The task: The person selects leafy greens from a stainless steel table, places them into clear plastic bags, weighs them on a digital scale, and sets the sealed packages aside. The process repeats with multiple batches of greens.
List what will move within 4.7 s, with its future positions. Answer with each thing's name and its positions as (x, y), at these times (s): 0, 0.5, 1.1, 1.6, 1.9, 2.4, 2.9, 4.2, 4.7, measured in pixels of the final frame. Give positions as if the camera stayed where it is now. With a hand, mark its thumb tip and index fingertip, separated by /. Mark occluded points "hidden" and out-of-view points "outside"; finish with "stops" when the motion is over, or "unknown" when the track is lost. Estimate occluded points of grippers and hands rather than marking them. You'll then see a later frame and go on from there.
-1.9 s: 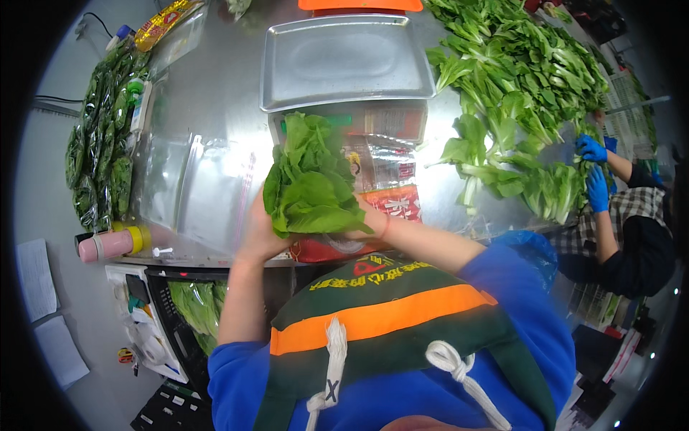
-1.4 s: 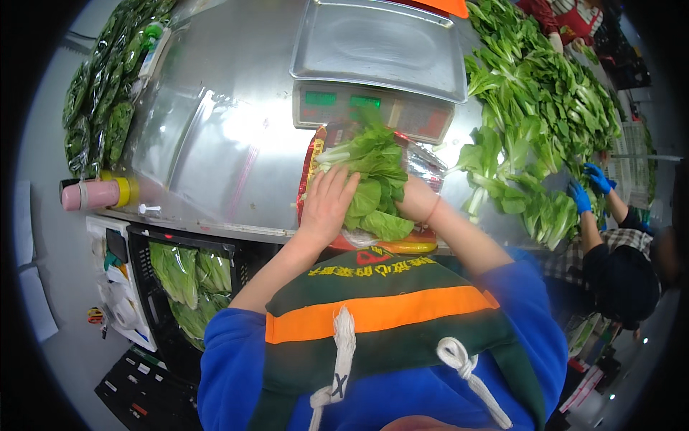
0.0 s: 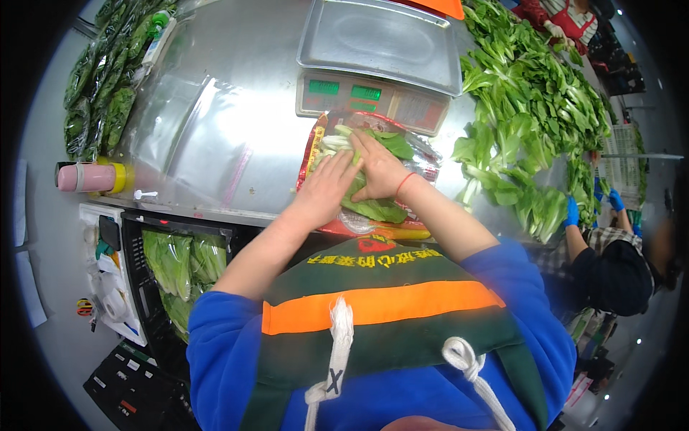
bunch of bok choy: (368, 172) (355, 165) (344, 171) (324, 176) (323, 174) (300, 148) (301, 152) (290, 145) (288, 148)
red printed foil wrapper: (368, 178) (364, 175) (348, 184) (337, 193) (337, 191) (294, 172) (301, 174) (304, 163) (319, 139)
clear self-seal produce bag: (213, 149) (213, 149) (213, 149) (218, 128) (216, 129) (224, 132) (263, 137) (267, 143) (282, 150)
left hand: (341, 199)/(356, 164) (336, 205)/(334, 202) (346, 183)/(343, 176) (220, 156)/(212, 145) (219, 158)/(214, 148) (256, 147)/(255, 138) (302, 148)/(302, 141) (303, 202)/(297, 200) (349, 233)/(349, 232)
right hand: (353, 195)/(352, 136) (345, 195)/(352, 143) (342, 206)/(357, 173) (346, 214)/(351, 178) (345, 213)/(350, 178) (329, 203)/(328, 165) (316, 187)/(316, 159) (312, 166)/(301, 140) (299, 167)/(297, 148)

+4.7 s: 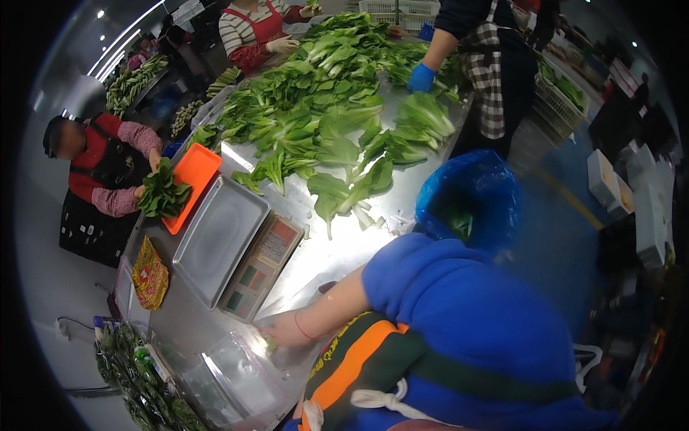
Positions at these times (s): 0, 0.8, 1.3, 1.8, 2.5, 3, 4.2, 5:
bunch of bok choy: (266, 343) (275, 303) (258, 279) (207, 261) (220, 239) (220, 242) (296, 297) (315, 288)
red printed foil wrapper: (272, 319) (226, 287) (312, 135) (339, 133) stops
clear self-seal produce bag: (256, 353) (252, 307) (229, 283) (183, 266) (233, 261) (230, 266) (284, 300) (311, 287)
left hand: (341, 339)/(346, 336) (213, 340)/(230, 326) (205, 298)/(232, 285) (131, 287)/(139, 262) (297, 315)/(306, 309) (285, 322)/(299, 316) (286, 331)/(303, 336) (308, 300)/(288, 284)
right hand: (283, 343)/(270, 336) (244, 262)/(234, 259) (315, 178)/(297, 134) (203, 170)/(199, 173) (225, 239)/(211, 229) (294, 316)/(292, 314) (320, 264)/(338, 277) (309, 252)/(296, 233)

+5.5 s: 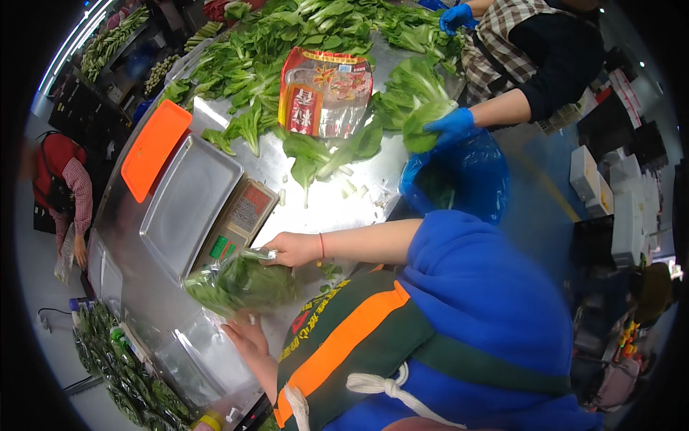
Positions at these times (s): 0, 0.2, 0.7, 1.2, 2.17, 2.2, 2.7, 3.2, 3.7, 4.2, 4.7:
handful of loose bok choy leaves: hidden (394, 155) (390, 166) (382, 157) (275, 218) (268, 218) (273, 225) (273, 242) (301, 265) (308, 283) (308, 272)
left hand: (223, 326)/(229, 301) (243, 319)/(251, 298) (248, 407)/(243, 414) (249, 405)/(242, 413) (278, 226)/(258, 207) (269, 224)/(254, 210) (267, 234)/(264, 219) (288, 251)/(278, 236) (311, 276)/(297, 263) (304, 287)/(305, 268) (335, 275)/(317, 260)
right hand: (264, 263)/(262, 266) (266, 272)/(275, 279) (368, 152)/(367, 148) (388, 162)/(400, 131) (292, 193)/(282, 226) (294, 192)/(284, 226) (282, 210)/(300, 223) (294, 258)/(288, 250) (375, 218)/(375, 217) (337, 201)/(334, 198) (355, 273)/(355, 272)

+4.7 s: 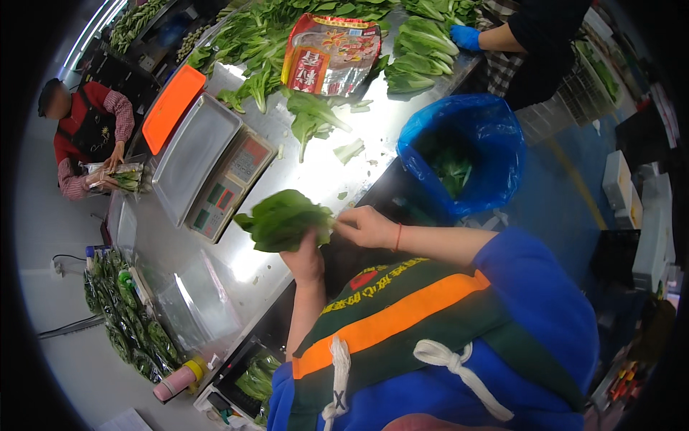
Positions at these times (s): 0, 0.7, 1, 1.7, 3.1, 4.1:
handful of loose bok choy leaves: (285, 221) (380, 248) (357, 250) (331, 163) (319, 167) (374, 217)
left hand: (312, 227)/(296, 210) (371, 266)/(359, 243) (356, 256)/(352, 252) (351, 174)/(343, 173) (332, 170)/(324, 173) (356, 165)/(347, 166)
right hand: (336, 230)/(339, 230) (417, 245)/(415, 239) (414, 227)/(415, 211) (419, 227)/(420, 206) (419, 227)/(426, 210) (376, 231)/(373, 219)

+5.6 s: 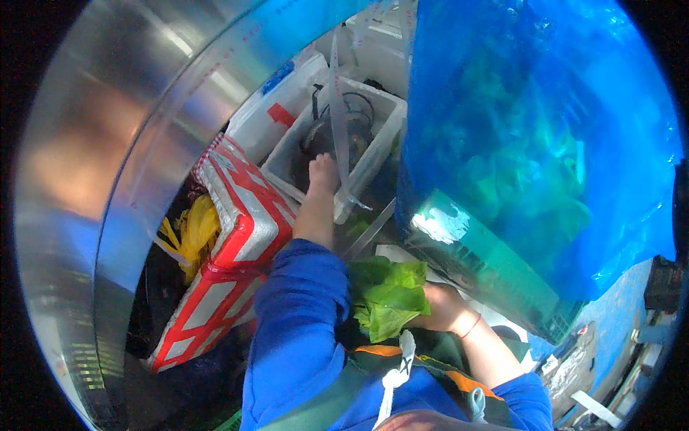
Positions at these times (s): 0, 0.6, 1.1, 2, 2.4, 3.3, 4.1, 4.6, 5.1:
handful of loose bok choy leaves: (388, 295) (378, 307) (389, 312) (386, 305) (390, 310) (376, 316) (392, 266) (382, 275) (364, 293)
black helmet: (334, 140) (342, 115) (356, 103) (352, 113) stops
thin translucent white plastic bag: hidden hidden hidden hidden (291, 165) (359, 221) (337, 280) (325, 273) (334, 286)
left hand: (331, 168)/(329, 165) (335, 102)/(321, 99) (371, 107)/(345, 91) (316, 167)/(305, 169) (299, 159)/(294, 165) (347, 251)/(347, 246) (320, 272)/(317, 259) (325, 292)/(318, 263) (338, 293)/(334, 268)
right hand: (402, 325)/(394, 294) (398, 328)/(390, 294) (403, 322)/(392, 297) (408, 318)/(402, 293) (414, 331)/(412, 302) (406, 327)/(395, 294) (403, 296)/(383, 268) (389, 309)/(372, 280) (369, 323)/(355, 293)

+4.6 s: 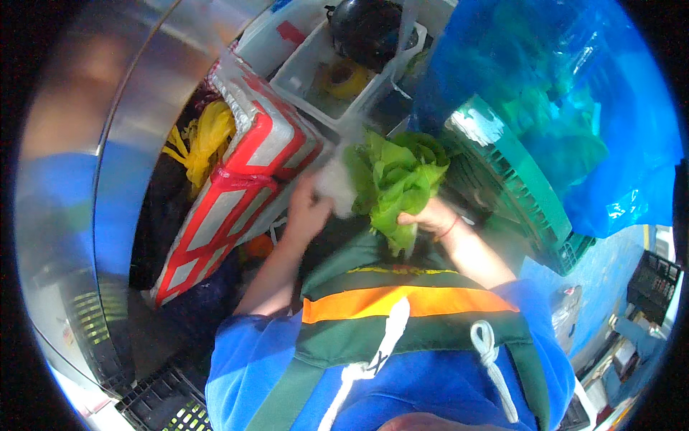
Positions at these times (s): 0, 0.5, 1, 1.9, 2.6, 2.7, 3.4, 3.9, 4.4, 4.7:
handful of loose bok choy leaves: (394, 187) (375, 205) (419, 183) (391, 175) (419, 191) (434, 185) (430, 207) (491, 212) (467, 213) (437, 206)
thin translucent white plastic bag: (336, 183) (345, 196) (355, 209) (346, 202) (325, 216) (321, 212) (330, 180) (383, 169) (369, 165) (369, 137)
left hand: (334, 204)/(328, 173) (347, 205)/(344, 179) (324, 175)/(331, 177) (356, 196)/(348, 168) (267, 201)/(266, 206) (249, 209)/(254, 211) (308, 206)/(306, 188) (318, 177)/(312, 160) (338, 205)/(339, 192) (421, 202)/(433, 185)
right hand: (400, 222)/(383, 192) (379, 236)/(366, 204) (419, 214)/(398, 176) (389, 224)/(373, 178) (419, 236)/(410, 184) (423, 231)/(417, 183) (409, 233)/(393, 189) (462, 216)/(458, 157) (470, 230)/(471, 170) (437, 235)/(435, 175)

